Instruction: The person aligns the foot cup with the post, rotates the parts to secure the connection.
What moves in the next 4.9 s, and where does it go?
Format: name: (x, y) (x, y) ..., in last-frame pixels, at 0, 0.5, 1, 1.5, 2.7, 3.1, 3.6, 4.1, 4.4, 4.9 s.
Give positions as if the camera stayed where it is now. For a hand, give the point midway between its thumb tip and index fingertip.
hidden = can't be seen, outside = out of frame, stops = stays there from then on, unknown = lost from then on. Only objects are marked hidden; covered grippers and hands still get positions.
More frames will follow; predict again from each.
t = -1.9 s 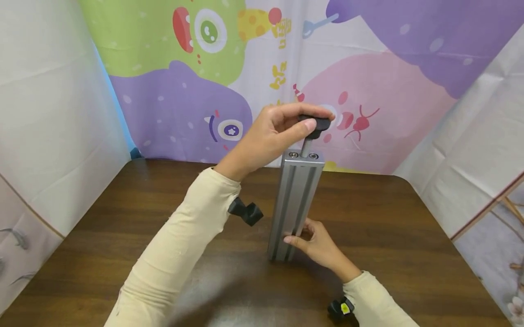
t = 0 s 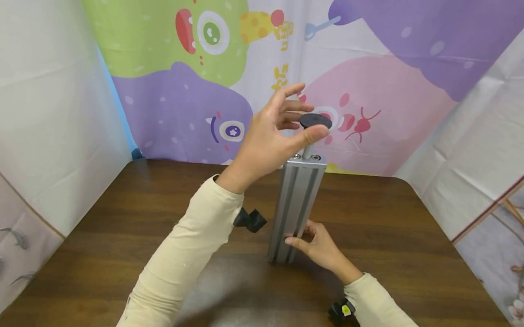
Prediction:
left hand: (313, 112) (320, 127) (317, 115) (310, 113) (320, 118) (319, 113) (320, 127) (320, 119) (320, 118) (323, 121)

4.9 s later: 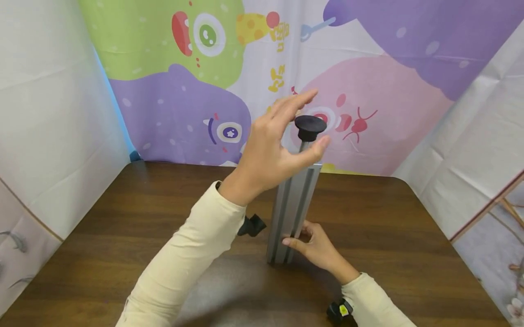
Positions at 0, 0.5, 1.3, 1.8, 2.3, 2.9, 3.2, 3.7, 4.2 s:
left hand: (317, 122) (315, 128) (308, 118) (316, 134) (313, 122) (308, 115) (309, 121) (313, 129) (316, 125)

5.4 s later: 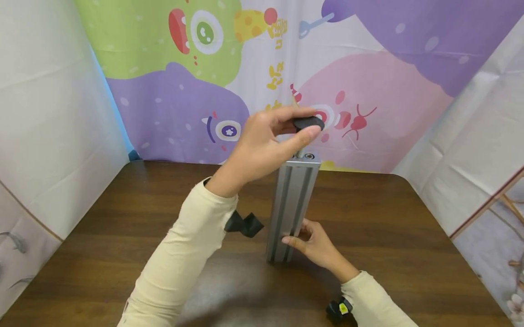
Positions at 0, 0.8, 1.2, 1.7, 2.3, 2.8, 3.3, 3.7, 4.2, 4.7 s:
left hand: (315, 125) (311, 121) (311, 131) (310, 115) (311, 133) (314, 127) (311, 124) (314, 122) (311, 122) (306, 115)

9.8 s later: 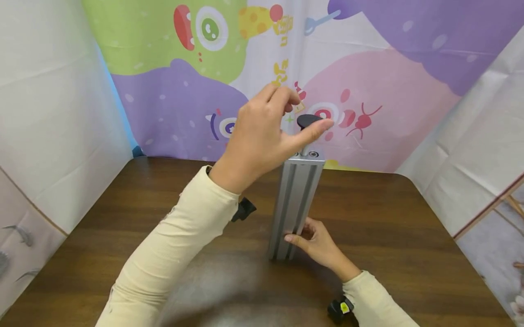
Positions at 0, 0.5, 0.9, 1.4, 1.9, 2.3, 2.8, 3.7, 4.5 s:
left hand: (310, 123) (319, 124) (316, 114) (319, 115) (314, 134) (317, 127) (309, 118) (315, 127) (311, 120)

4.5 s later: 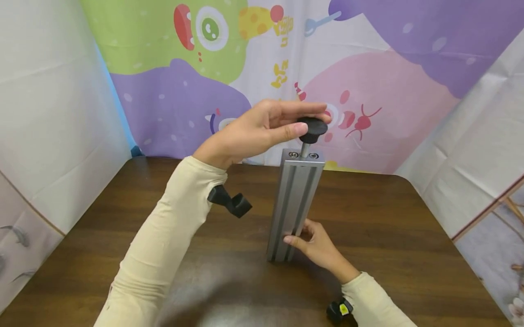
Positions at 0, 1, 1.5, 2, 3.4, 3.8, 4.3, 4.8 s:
left hand: (311, 122) (318, 131) (309, 123) (309, 119) (305, 118) (315, 131) (310, 124) (306, 121)

